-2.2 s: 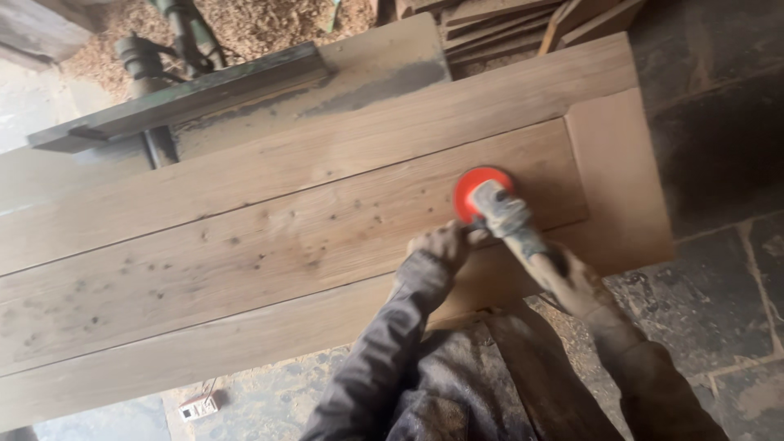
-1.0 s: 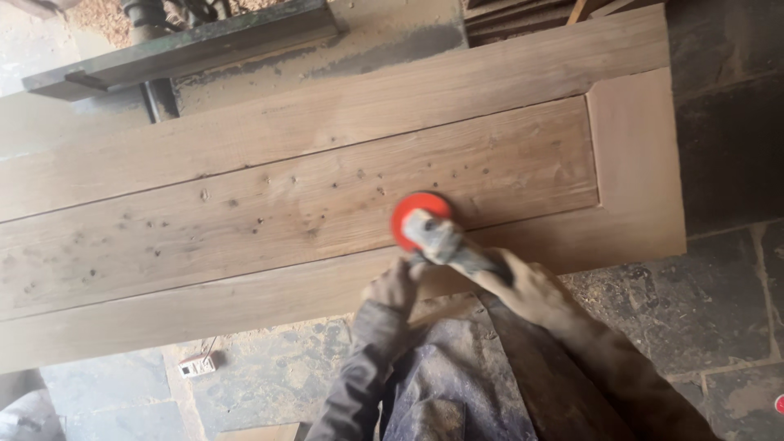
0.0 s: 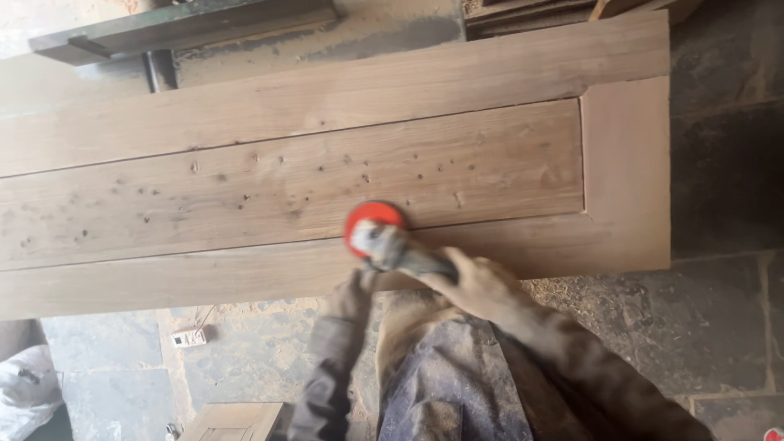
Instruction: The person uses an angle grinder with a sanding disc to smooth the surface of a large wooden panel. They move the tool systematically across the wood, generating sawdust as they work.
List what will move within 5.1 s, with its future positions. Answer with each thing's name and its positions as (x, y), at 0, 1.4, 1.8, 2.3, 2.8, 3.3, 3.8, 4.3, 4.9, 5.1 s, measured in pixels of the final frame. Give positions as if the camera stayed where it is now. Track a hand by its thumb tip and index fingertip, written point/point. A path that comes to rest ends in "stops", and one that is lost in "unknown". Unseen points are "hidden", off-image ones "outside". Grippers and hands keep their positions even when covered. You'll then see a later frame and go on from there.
angle grinder with red sanding disc: (390, 247) (591, 201) (550, 243) (340, 243) (333, 248) (309, 262) (146, 283) (279, 267) (402, 260) (356, 260)
left hand: (357, 289)/(369, 267) (549, 212)/(536, 198) (522, 259)/(497, 247) (324, 267)/(311, 272) (300, 281)/(302, 272) (278, 299)/(264, 292) (119, 324)/(129, 300) (261, 289)/(250, 294) (358, 276)/(356, 259) (304, 281)/(314, 257)
right hand: (431, 277)/(449, 254) (617, 259)/(616, 260) (575, 295)/(581, 281) (364, 272)/(391, 244) (361, 278)/(393, 257) (339, 299)/(365, 283) (165, 304)/(203, 278) (288, 303)/(319, 286) (419, 306)/(438, 306) (374, 305)/(388, 319)

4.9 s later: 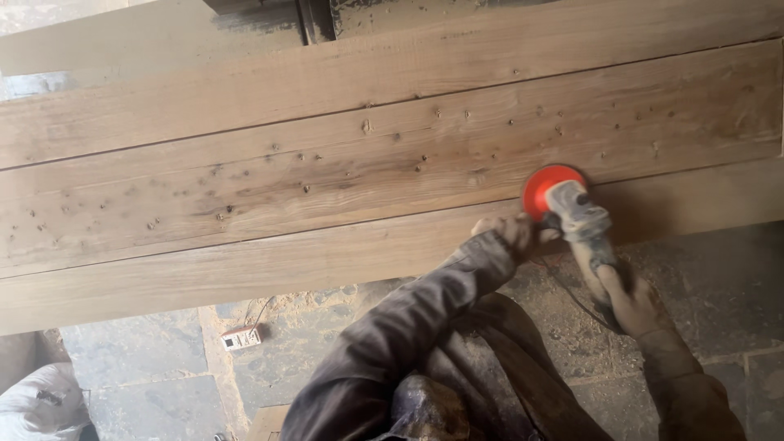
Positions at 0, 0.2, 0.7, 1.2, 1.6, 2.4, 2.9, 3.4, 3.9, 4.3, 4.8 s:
angle grinder with red sanding disc: (582, 220) (540, 223) (365, 243) (594, 224) (458, 236) (300, 259) (172, 288) (84, 306) (78, 301) (65, 307) (84, 307)
left hand: (543, 240)/(529, 223) (491, 249)/(496, 223) (342, 268)/(336, 266) (536, 243)/(565, 223) (426, 264)/(411, 256) (283, 290)/(273, 296) (153, 325)/(146, 321) (83, 335)/(80, 344) (68, 336)/(65, 341) (60, 338)/(59, 346) (72, 335)/(75, 339)
right hand: (606, 267)/(605, 267) (563, 269)/(560, 285) (402, 280)/(401, 244) (615, 274)/(619, 264) (496, 274)/(501, 255) (330, 291)/(354, 264) (201, 313)/(230, 286) (96, 331)/(132, 299) (93, 328)/(133, 299) (72, 333)/(111, 303) (91, 335)/(130, 308)

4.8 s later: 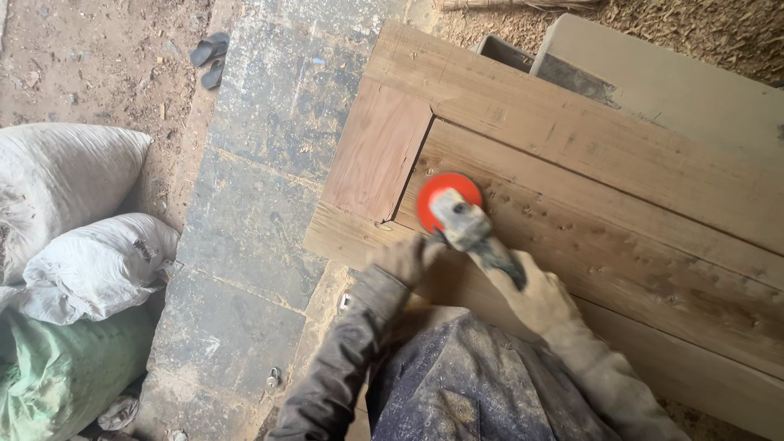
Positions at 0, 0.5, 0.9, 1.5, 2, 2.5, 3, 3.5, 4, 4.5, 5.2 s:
angle grinder with red sanding disc: (466, 225) (451, 216) (501, 232) (588, 270) (472, 222) (453, 221) (454, 223) (488, 232) (600, 280) (531, 223) (551, 224)
left hand: (442, 246)/(418, 243) (426, 238)/(402, 236) (470, 250)/(442, 247) (558, 283)/(525, 270) (445, 242)/(422, 242) (425, 240)/(403, 242) (426, 243)/(404, 240) (460, 247)/(432, 245) (577, 287)/(543, 272) (495, 236)/(480, 227) (517, 235)/(491, 227)
right hand: (494, 270)/(508, 253) (477, 261)/(495, 243) (521, 279)/(538, 262) (601, 322)/(613, 306) (501, 268)/(515, 250) (477, 267)/(496, 248) (476, 269)/(495, 252) (509, 279)/(524, 265) (610, 331)/(617, 323) (555, 271)/(570, 262) (570, 273)/(577, 270)

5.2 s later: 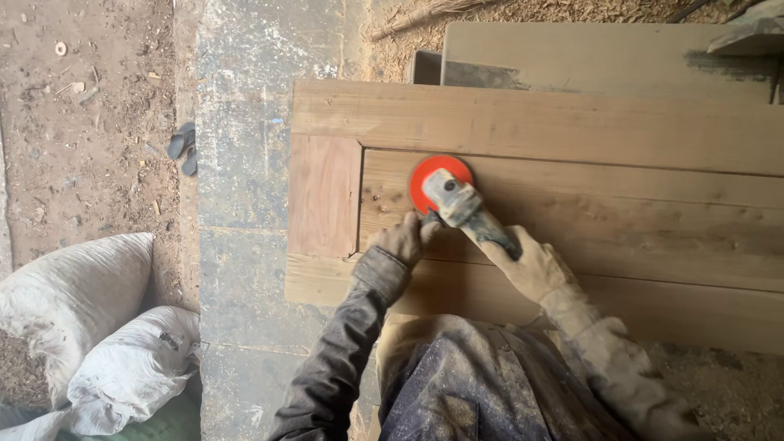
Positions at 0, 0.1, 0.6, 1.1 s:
angle grinder with red sanding disc: (459, 205) (481, 201) (623, 187) (596, 184)
left hand: (433, 225)/(411, 226) (456, 222)/(431, 222) (593, 201)/(559, 194) (557, 200)/(534, 200)
right hand: (487, 244)/(502, 236) (508, 244)/(522, 236) (642, 237)/(645, 230) (616, 233)/(625, 226)

